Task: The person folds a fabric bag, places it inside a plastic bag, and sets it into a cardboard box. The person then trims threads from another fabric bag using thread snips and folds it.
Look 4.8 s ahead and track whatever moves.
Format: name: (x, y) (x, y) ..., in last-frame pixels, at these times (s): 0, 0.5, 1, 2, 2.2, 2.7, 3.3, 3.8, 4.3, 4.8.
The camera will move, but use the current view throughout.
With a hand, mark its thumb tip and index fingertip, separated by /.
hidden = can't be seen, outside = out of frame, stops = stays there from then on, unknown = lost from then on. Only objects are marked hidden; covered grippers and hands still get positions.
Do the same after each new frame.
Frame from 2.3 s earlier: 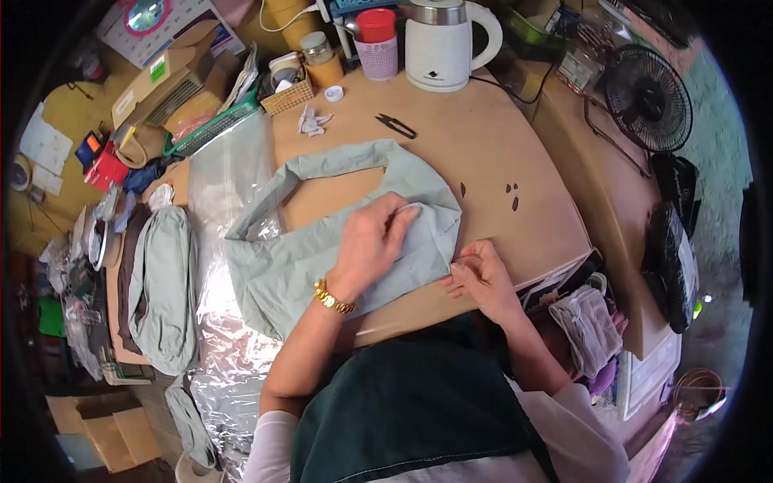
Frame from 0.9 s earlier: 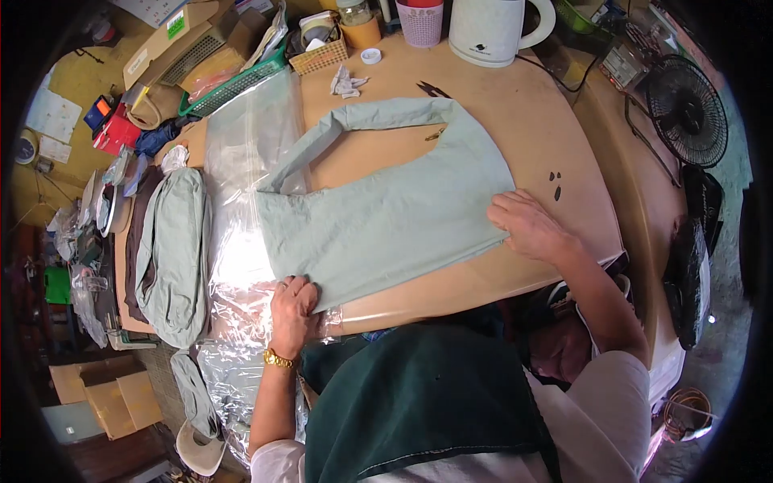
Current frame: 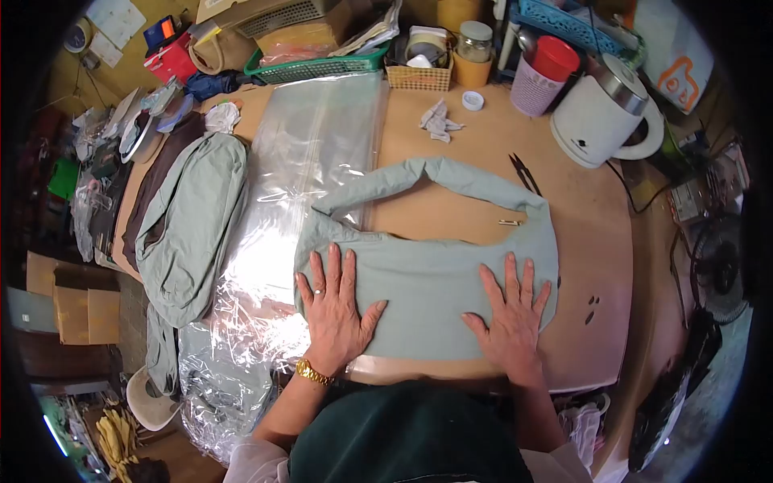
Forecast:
pale green fabric shoulder bag: (425, 293) (412, 315) (408, 303) (424, 316) (427, 307) (440, 340) (427, 306) (424, 309) (408, 314) (407, 308)
left hand: (384, 301)/(346, 254) (367, 331)/(337, 286) (403, 315)/(370, 261) (483, 351)/(498, 308) (535, 289)/(542, 251) (370, 247)/(402, 253) (302, 233)/(331, 221) (305, 241)/(338, 221) (319, 247)/(354, 230) (350, 258)/(366, 243)

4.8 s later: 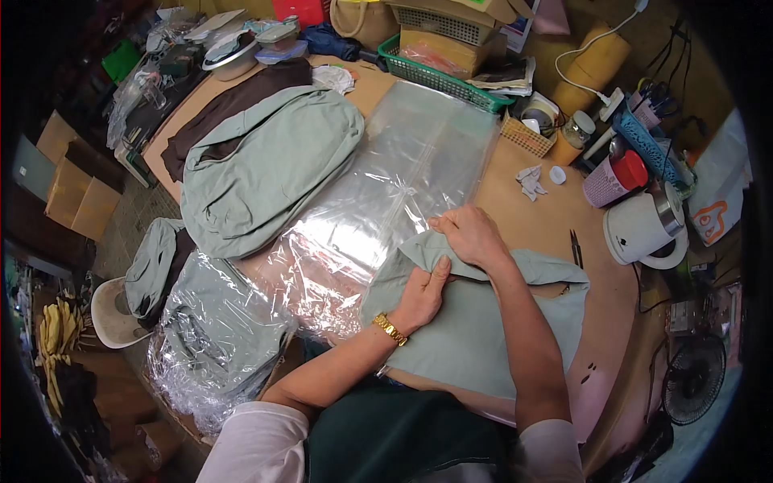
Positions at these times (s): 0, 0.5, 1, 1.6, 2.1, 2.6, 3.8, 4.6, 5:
pale green fabric shoulder bag: (473, 321) (486, 315) (483, 335) (486, 322) (481, 328) (476, 333) hidden (458, 322) (456, 323)
small white rag: (530, 182) (530, 182) (530, 182) (530, 182) (530, 182) (530, 182) (495, 289) (488, 284) (480, 277)
left hand: (446, 262)/(453, 255) (447, 253)/(450, 234) (402, 360)/(428, 298) (327, 269)/(336, 262) (361, 288)/(375, 239) (480, 356)/(496, 317) unknown
right hand: (433, 222)/(445, 234) (522, 331)/(547, 301) (518, 342)/(547, 309) (484, 367)/(509, 330) unknown

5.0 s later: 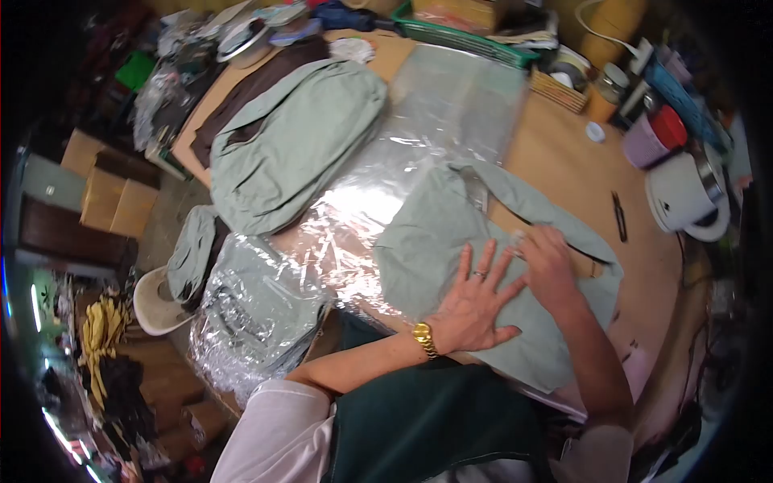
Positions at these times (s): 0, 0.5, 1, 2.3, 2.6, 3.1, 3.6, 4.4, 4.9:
pale green fabric shoulder bag: (489, 290) (525, 310) (517, 311) (537, 300) (594, 309) (552, 298) (522, 409) (525, 284) (559, 267)
small white rag: (518, 242) (541, 267) (512, 269) (569, 120) stops
black thread snips: (618, 216) (618, 216) (618, 216) (618, 216) (618, 216) (618, 216) (601, 182) (583, 153) (583, 153)
clear plastic bag: hidden hidden hidden hidden hidden hidden hidden (395, 215) (378, 200)
left hand: (517, 329)/(526, 275) (521, 267)/(534, 238) (490, 306)/(511, 279) (478, 170)/(483, 148) (538, 239)/(553, 188) (459, 335)/(483, 287) unknown
right hand: (525, 258)/(523, 250) (555, 282)/(552, 278) (533, 277)/(530, 276) (606, 239)/(615, 210) (595, 251)/(621, 218) (576, 307)/(610, 284) (612, 180)/(616, 177) (516, 287)/(535, 246) (361, 202)/(359, 194)

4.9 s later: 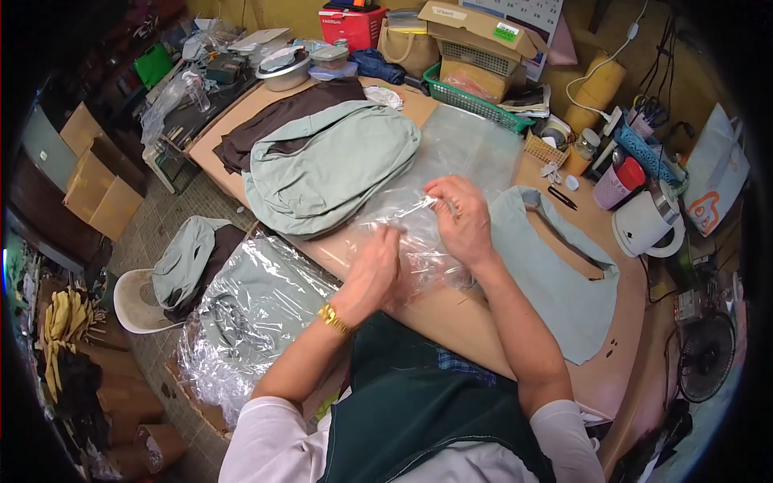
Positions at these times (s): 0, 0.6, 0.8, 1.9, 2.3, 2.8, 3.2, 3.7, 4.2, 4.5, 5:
clear plastic bag: (429, 211) (429, 224) (433, 226) (230, 297) (206, 351) (335, 283) (407, 270) (429, 283) (428, 312) (409, 284) (428, 287)
left hand: (394, 256)/(398, 238) (388, 294)/(383, 273) (378, 248)/(370, 240) (105, 352)/(107, 344) (284, 328)/(282, 322) (253, 114)/(253, 126) (323, 151)/(325, 159) (356, 176)/(354, 175) (458, 246)/(459, 247) (345, 168)/(345, 170) (331, 165)/(342, 177)
right hand: (433, 203)/(433, 197) (544, 294)/(546, 283) (528, 295)/(529, 287) (374, 237)/(367, 223) (294, 348)/(269, 291) (464, 306)/(460, 296) (546, 260)/(548, 251) (567, 256)/(564, 255) (485, 263)/(506, 212) (504, 270)/(504, 266) (545, 248)/(543, 253)

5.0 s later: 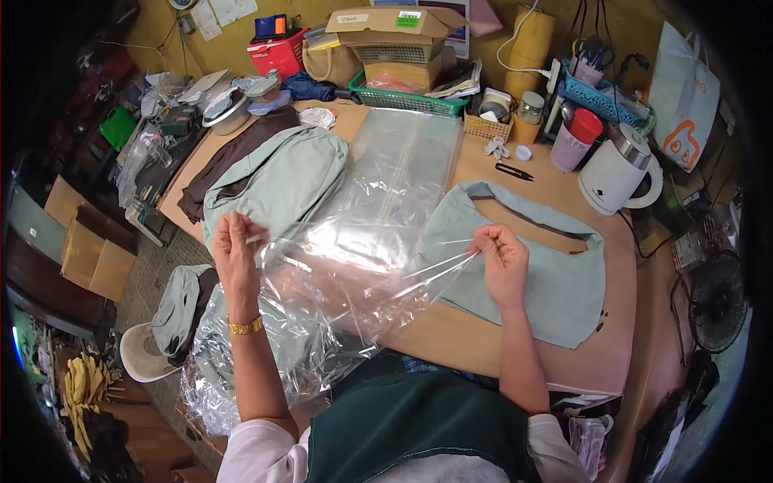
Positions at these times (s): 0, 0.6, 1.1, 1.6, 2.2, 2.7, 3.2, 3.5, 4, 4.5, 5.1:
clear plastic bag: (350, 302) (374, 299) (395, 314) (394, 323) (406, 319) (410, 315) stops
left hand: (233, 211)/(249, 218) (261, 228)/(266, 237) (308, 244)/(309, 258) (385, 269)/(386, 274) (396, 260)/(408, 292) (392, 263)/(392, 262) (396, 268)/(399, 260) (398, 273)/(395, 262) (398, 269)/(396, 271) (392, 264)/(399, 272) (377, 261)/(398, 264)
right hand: (475, 236)/(475, 241) (498, 231)/(500, 243) (514, 252)/(523, 247) (407, 272)/(418, 280) (396, 270)/(418, 288) (415, 261)/(422, 266) (418, 264)/(427, 272) (411, 271)/(420, 275) (417, 267)/(421, 271) (414, 274)/(425, 279) (424, 274)/(435, 279)

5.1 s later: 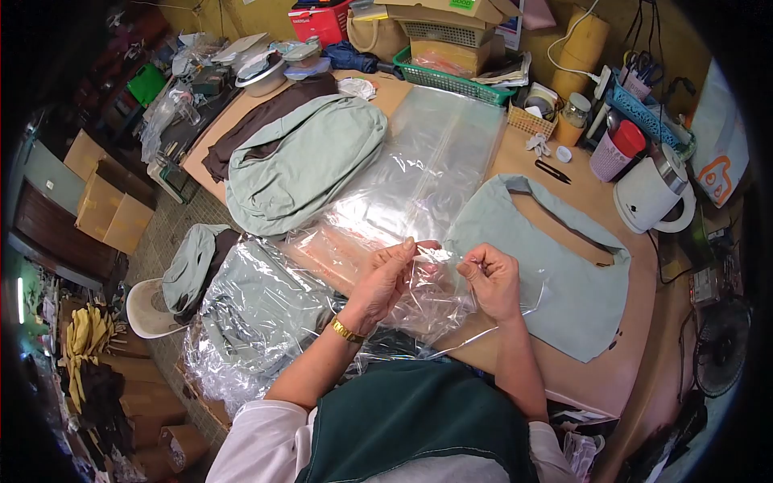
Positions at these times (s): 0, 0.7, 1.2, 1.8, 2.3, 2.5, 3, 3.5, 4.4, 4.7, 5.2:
clear plastic bag: (437, 304) (437, 307) (438, 309) (439, 306) (438, 306) (440, 310) (420, 311) (394, 298) (459, 300) (474, 276) (517, 293)
left hand: (409, 243)/(430, 248) (427, 258)/(430, 262) (426, 259)/(419, 266) (436, 259)/(430, 226) (433, 260)/(436, 245) (442, 272)/(440, 269) (441, 257)/(441, 260) (413, 225)/(407, 253) (501, 232)/(503, 242) (461, 162)/(469, 180) (463, 201)/(477, 220)
right hand: (456, 262)/(466, 270) (455, 262)/(464, 273) (446, 270)/(458, 276) (458, 262)/(467, 263) (454, 263)/(459, 267) (461, 258)/(465, 261) (466, 267)/(470, 278) (454, 300)/(468, 297) (483, 304)/(500, 261) (537, 318)/(532, 315) (623, 296)/(619, 297)

